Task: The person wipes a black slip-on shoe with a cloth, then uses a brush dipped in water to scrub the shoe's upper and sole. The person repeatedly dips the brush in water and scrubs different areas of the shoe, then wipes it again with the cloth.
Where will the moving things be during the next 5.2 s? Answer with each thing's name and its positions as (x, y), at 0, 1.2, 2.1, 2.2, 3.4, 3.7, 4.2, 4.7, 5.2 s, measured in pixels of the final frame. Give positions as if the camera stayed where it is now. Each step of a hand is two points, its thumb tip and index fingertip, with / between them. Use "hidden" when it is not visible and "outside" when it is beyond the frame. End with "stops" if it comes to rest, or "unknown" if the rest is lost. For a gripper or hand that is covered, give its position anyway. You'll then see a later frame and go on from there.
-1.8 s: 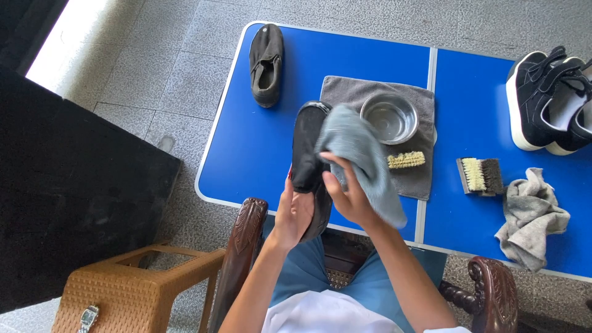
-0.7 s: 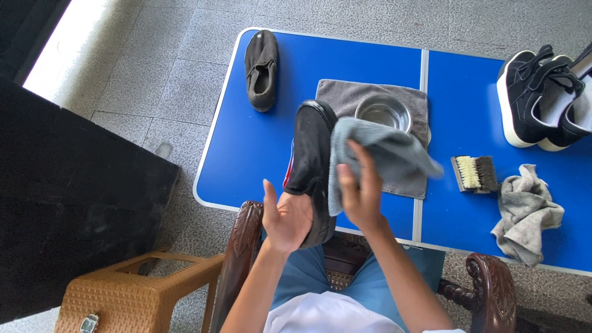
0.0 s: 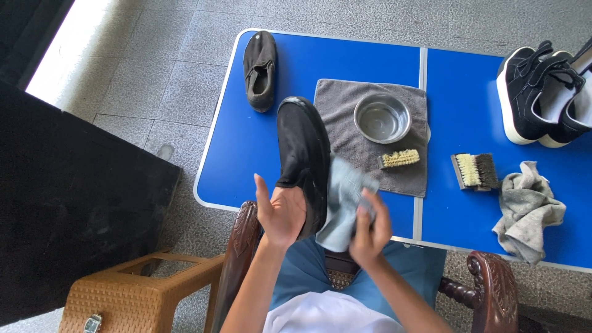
black slip-on shoe: (303, 166) (327, 175) (300, 198) (303, 197) (324, 180) (329, 189) (324, 184) (323, 187) (320, 182)
light blue cloth: (346, 202) (366, 172) (359, 169) (360, 174) (388, 221) (389, 181) (375, 219) (373, 190) (368, 201)
left hand: (252, 176)/(305, 149) (336, 216)/(342, 189) (322, 219)/(320, 225) (320, 215)/(324, 215) (312, 206)/(331, 197) (316, 207)/(336, 202) (317, 223)/(330, 206) (314, 212)/(332, 208) (313, 228)/(324, 218)
right hand: (363, 208)/(365, 192) (337, 211)/(341, 171) (330, 218)/(311, 209) (365, 208)/(336, 206) (466, 234)/(443, 204) (399, 203)/(386, 176) (435, 228)/(404, 210) (352, 199)/(341, 178) (350, 220)/(346, 203)

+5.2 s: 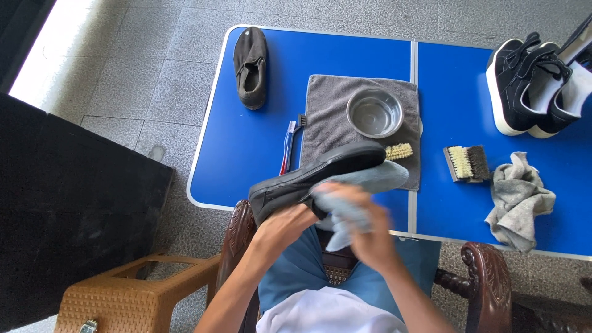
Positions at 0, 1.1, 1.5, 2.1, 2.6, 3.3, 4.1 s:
light blue cloth: (359, 194) (386, 191) (364, 171) (362, 188) (356, 197) (333, 188) (347, 212)
left hand: (307, 224)/(317, 213) (315, 218)/(311, 224) (325, 215)/(328, 214) (331, 204)/(340, 184) (334, 205)/(341, 179) (280, 193)/(319, 167) (288, 205)/(336, 176)
right hand: (342, 214)/(338, 197) (422, 192)/(439, 182) (338, 190)/(328, 181) (367, 183)/(371, 167) (355, 193)/(355, 178) (333, 208)/(320, 188) (353, 216)/(349, 193)

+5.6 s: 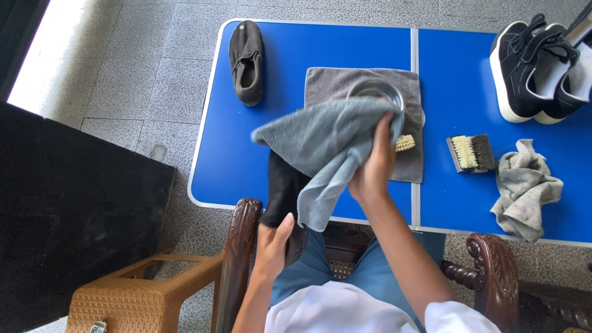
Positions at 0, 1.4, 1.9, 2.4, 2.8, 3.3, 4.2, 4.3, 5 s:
black slip-on shoe: (285, 194) (320, 195) (321, 199) (320, 196) (315, 207) (307, 210) (292, 214) stops
light blue cloth: (328, 146) (262, 184) stops
scrub brush with yellow bristles: (404, 143) (398, 158) (432, 159) (399, 161) (401, 148) (374, 111) (392, 127) (400, 140) (405, 160)
left hand: (294, 214)/(296, 186) (326, 216)/(324, 192) (332, 220)/(334, 191) (335, 228)/(332, 195) (280, 212)/(312, 192) (278, 218)/(308, 197) (248, 223)/(270, 196) (243, 226)/(266, 197) (240, 225)/(260, 199)
right hand: (388, 118)/(376, 103) (380, 167)/(412, 160) (427, 164)/(438, 149) (427, 158)/(411, 143) (425, 141)/(411, 129) (374, 118)/(371, 98) (404, 119)/(395, 118) (409, 130)/(397, 126) (416, 151)/(416, 161)

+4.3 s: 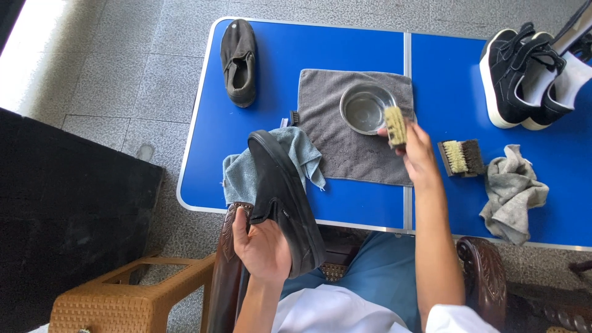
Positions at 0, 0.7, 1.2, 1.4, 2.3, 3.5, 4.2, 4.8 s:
black slip-on shoe: (285, 199) (286, 197) (276, 200) (275, 199) (312, 175) (318, 181) (327, 178) (328, 172)
light blue cloth: (254, 168) (254, 168) (285, 155) (240, 176) (239, 153) stops
scrub brush with yellow bristles: (396, 128) (401, 148) (408, 153) (408, 153) (408, 153) (415, 107) (395, 91) (360, 161)
left hand: (239, 210)/(263, 182) (237, 209)/(257, 183) (226, 216)/(251, 187) (223, 218)/(251, 187) (334, 209)/(327, 172) (354, 237)/(347, 219) (359, 241)/(353, 210) (348, 241)/(352, 208)
right hand: (404, 120)/(391, 117) (410, 141)/(409, 151) (293, 164)/(298, 166) (252, 143)/(250, 138) (346, 200)/(327, 180) (408, 120)/(430, 100) (395, 96)/(412, 70) (349, 185)/(344, 155)

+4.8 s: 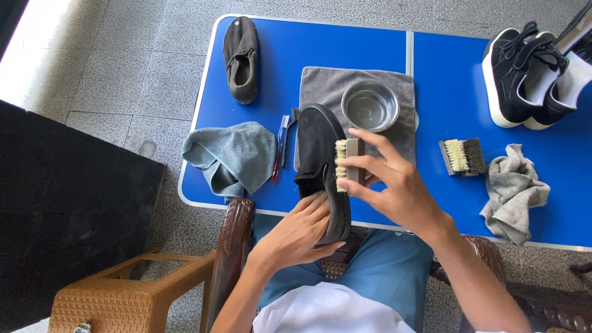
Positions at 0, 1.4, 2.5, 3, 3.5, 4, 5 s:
black slip-on shoe: (323, 174) (331, 178) (326, 184) (327, 190) (331, 182) (326, 187) (324, 182)
scrub brush with yellow bristles: (350, 165) (341, 200) (351, 189) (357, 157) (345, 214) (355, 196) (340, 202)
left hand: (342, 244)/(347, 211) (324, 259)/(328, 236) (327, 259)/(321, 243) (322, 267)/(323, 248) (323, 266)/(322, 250) (328, 261)/(322, 248) (330, 262)/(324, 244)
right hand: (342, 187)/(337, 158) (334, 223)/(334, 186) (338, 217)/(345, 181) (337, 194)/(343, 162) (340, 239)/(336, 204) (339, 225)/(348, 188) (330, 235)/(330, 200)

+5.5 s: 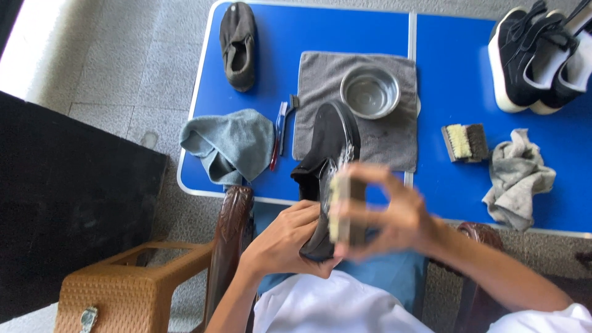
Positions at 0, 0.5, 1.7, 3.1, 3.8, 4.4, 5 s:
black slip-on shoe: (327, 176) (323, 169) (323, 165) (328, 168) (320, 163) (318, 172) (315, 165)
scrub brush with yellow bristles: (347, 210) (342, 214) (349, 163) (358, 142) (345, 191) (339, 167) (338, 210)
left hand: (336, 254)/(334, 231) (341, 249)/(334, 221) (342, 233)/(340, 214) (340, 245)/(337, 222) (346, 242)/(340, 212) (353, 237)/(343, 192) (351, 230)/(342, 186)
right hand: (334, 243)/(338, 201) (332, 243)/(333, 198) (334, 198)/(337, 160) (340, 178)/(342, 143) (330, 222)/(329, 187) (325, 202)/(325, 165) (332, 242)/(326, 205)

